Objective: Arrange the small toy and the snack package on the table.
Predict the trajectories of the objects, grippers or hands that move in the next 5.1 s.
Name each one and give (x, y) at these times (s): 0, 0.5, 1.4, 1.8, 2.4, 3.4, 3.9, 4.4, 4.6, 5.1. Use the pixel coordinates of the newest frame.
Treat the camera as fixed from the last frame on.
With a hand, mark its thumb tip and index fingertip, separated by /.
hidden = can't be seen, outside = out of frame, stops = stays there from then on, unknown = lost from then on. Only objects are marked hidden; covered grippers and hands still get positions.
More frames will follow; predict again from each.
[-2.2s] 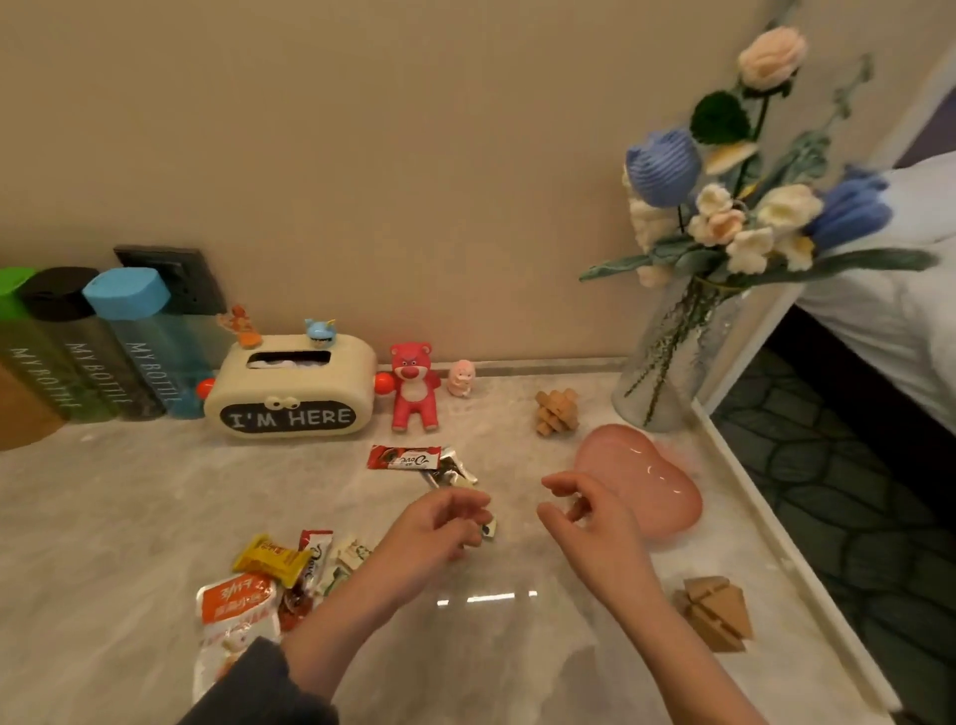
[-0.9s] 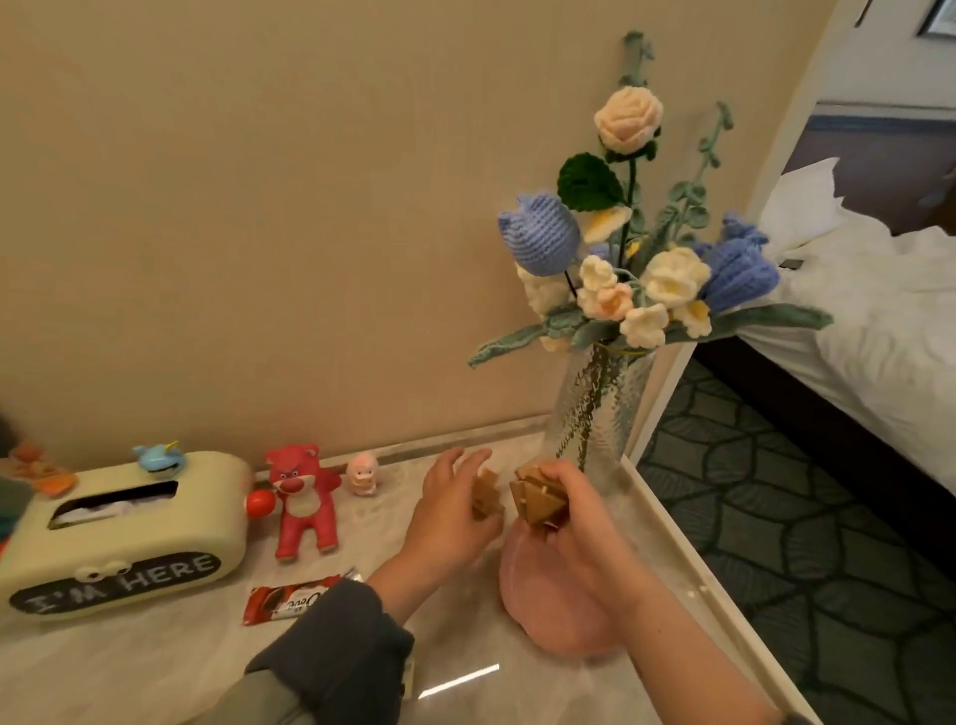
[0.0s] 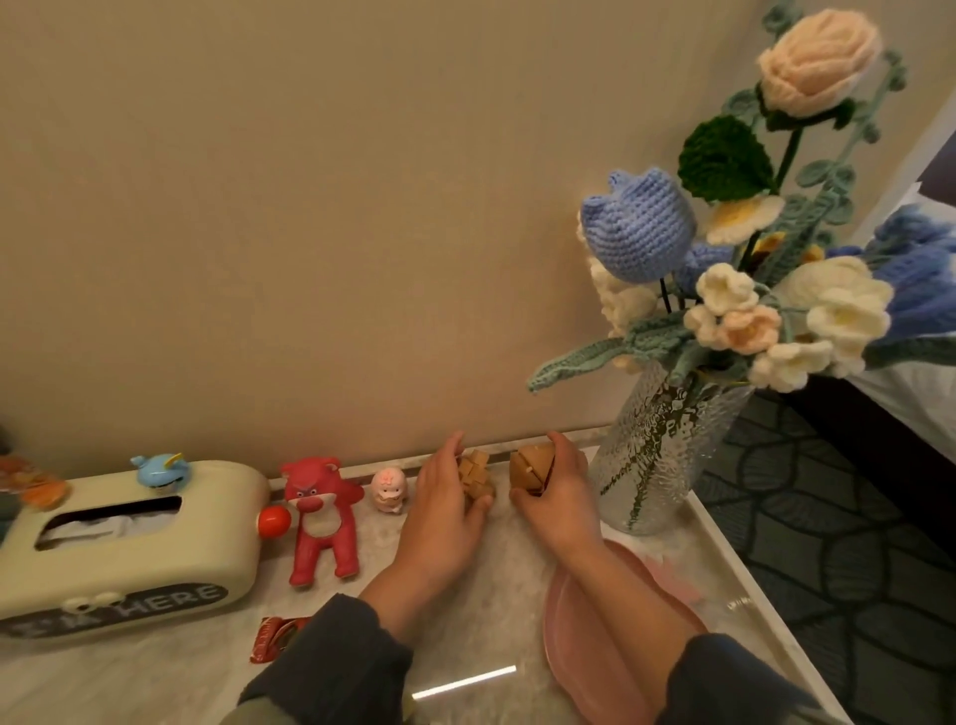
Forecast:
red Dove chocolate bar: (279, 638) (279, 638) (279, 638) (279, 638) (279, 638) (279, 638) (279, 638) (330, 655) (329, 683) outside
silver packet with dark centre: (387, 630) (387, 630) (387, 630) (387, 630) (387, 630) (384, 652) (382, 664) (376, 653) (370, 647) (551, 708)
clear packet with brown snack: hidden hidden hidden outside outside (485, 703) (496, 657) stops
cream and green candy packet: hidden hidden outside outside outside (539, 704) (559, 720) stops
left hand: (493, 490)/(460, 425) (520, 563)/(468, 468) outside outside outside (443, 696)/(430, 627) (337, 659)/(316, 588) (322, 666)/(312, 603) (332, 679)/(338, 638) outside/(496, 710)
right hand: (516, 484)/(551, 429) (566, 587)/(589, 519) outside outside outside (516, 702)/(501, 669) (363, 719)/(362, 641) (378, 686)/(372, 635) (370, 665)/(365, 647) outside/(552, 674)

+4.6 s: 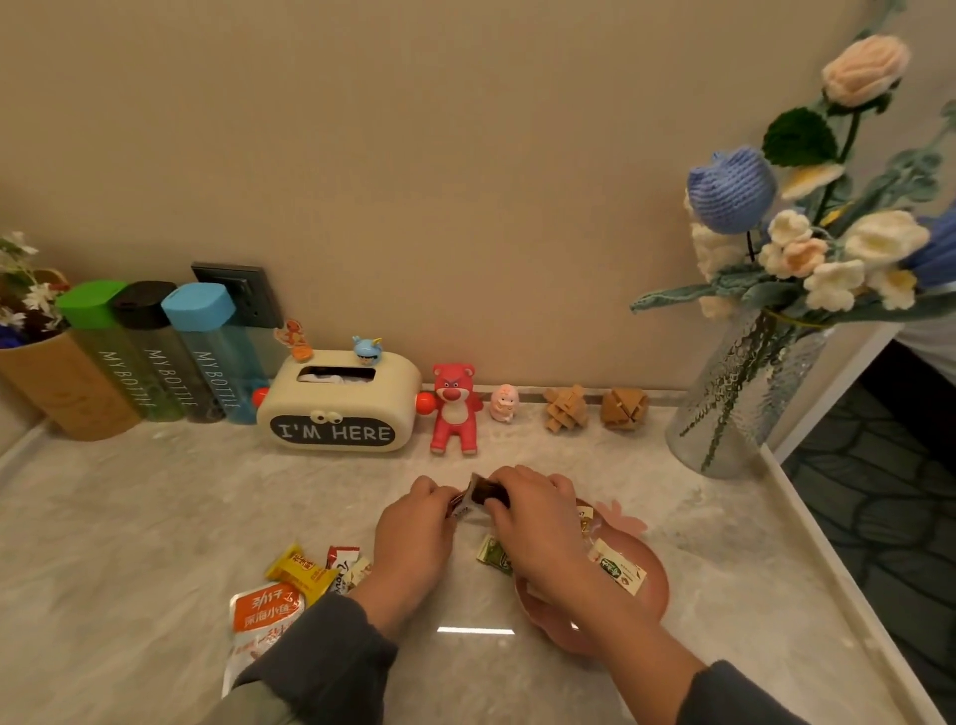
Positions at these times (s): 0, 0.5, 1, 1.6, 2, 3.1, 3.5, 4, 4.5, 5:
red Dove chocolate bar: (457, 502) (564, 554) (575, 563) hidden hidden (583, 591) stops
silver packet with dark centre: (484, 493) (619, 565) (597, 599) (606, 611) (613, 619) stops
green candy packet: (494, 555) hidden hidden (503, 559) (486, 564) (253, 574) (378, 558) (557, 549) (556, 558) (541, 560)
yellow candy packet: (302, 573) (302, 573) (302, 573) (302, 573) (302, 573) (306, 558) (432, 554) (616, 548) (622, 547) (618, 556)
left hand: (458, 502)/(463, 483) (572, 565)/(579, 518) (576, 564)/(578, 536) (506, 571)/(515, 523) (490, 559)/(487, 547) (265, 569)/(273, 562) (383, 559)/(395, 551) (552, 542)/(545, 545) (540, 541)/(533, 521) (369, 575)/(369, 542)
right hand: (489, 489)/(485, 482) (620, 562)/(621, 526) (613, 601)/(605, 565) (549, 543)/(539, 532) (516, 547)/(496, 528) (302, 571)/(308, 535) (429, 570)/(433, 537) (611, 566)/(622, 548) (603, 567)/(614, 541) (427, 565)/(415, 528)

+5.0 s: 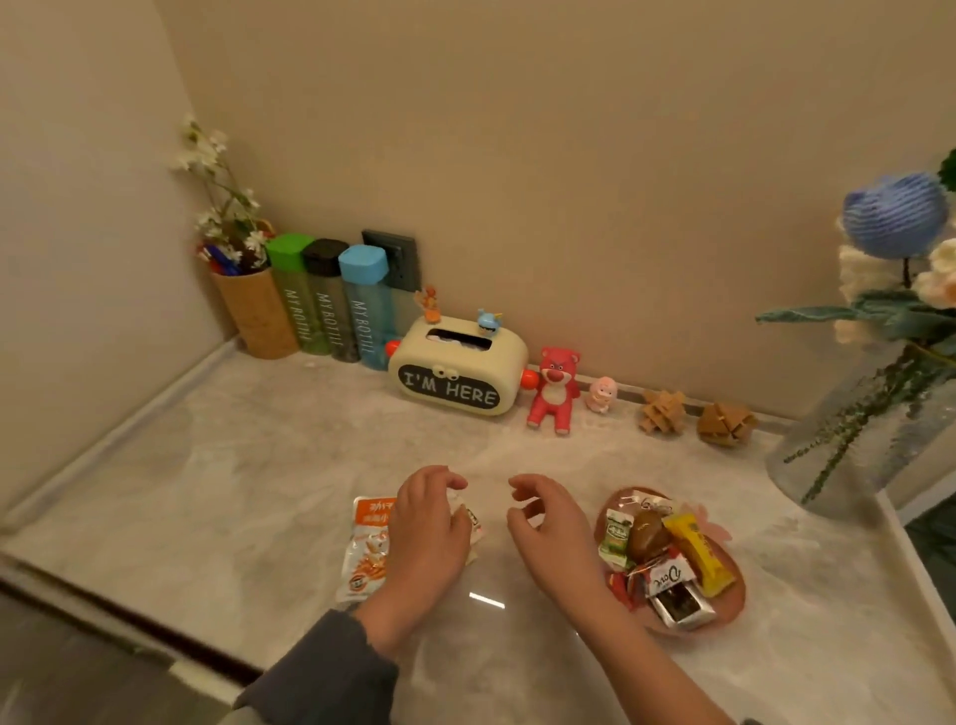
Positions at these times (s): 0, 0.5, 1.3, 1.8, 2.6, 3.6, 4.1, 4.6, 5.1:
red Dove chocolate bar: (431, 509) (435, 502) (451, 498) (545, 483) (685, 593) (667, 584) (667, 584) (667, 584) hidden
cream and green candy packet: (472, 528) (461, 511) (478, 515) (587, 518) (693, 613) (689, 606) (689, 606) (689, 606) hidden
green candy packet: (446, 542) (446, 542) (446, 542) (446, 542) (446, 542) (444, 547) (440, 546) (559, 542) (673, 585)
orange and white snack pouch: (369, 547) (369, 547) (369, 547) (369, 547) (369, 547) (374, 516) (399, 556) (514, 521) (651, 537)
left hand: (461, 506)/(465, 480) (433, 509)/(428, 477) (441, 501)/(449, 470) (534, 488)/(547, 481) (666, 573)/(685, 551) (400, 544)/(396, 493) (403, 552)/(386, 477) (521, 515)/(516, 460) (642, 528)/(645, 475)
right hand: (511, 510)/(506, 477) (457, 510)/(469, 491) (479, 521)/(479, 509) (602, 524)/(590, 505) (719, 601)/(717, 580) (444, 539)/(450, 512) (444, 549)/(441, 518) (562, 532)/(570, 507) (683, 559)/(689, 562)

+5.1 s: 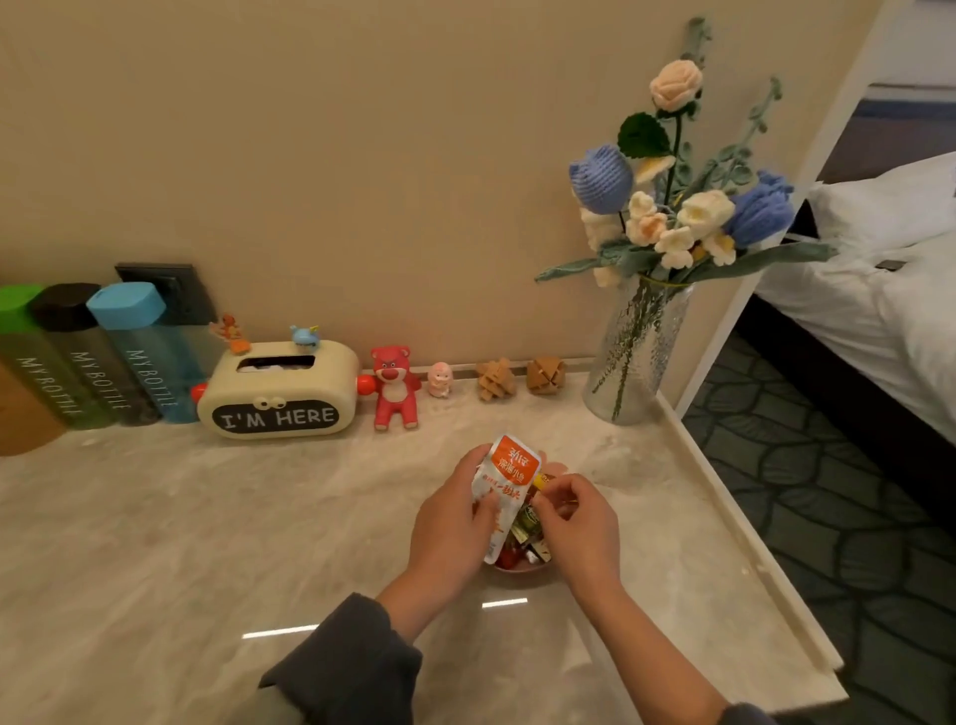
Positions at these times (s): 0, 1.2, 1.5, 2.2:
pink apple-shaped dish: (521, 538) (566, 483) (573, 460) (575, 446)
green candy packet: (524, 525) (631, 466) stops
orange and white snack pouch: (505, 490) (557, 470) (573, 442) (573, 442)
left hand: (497, 486)/(489, 439) (561, 480)/(514, 443) (563, 458)/(509, 427) (566, 446)/(510, 413)
right hand: (537, 499)/(541, 500) (608, 491)/(624, 460) (605, 467)/(619, 437) (604, 448)/(615, 421)

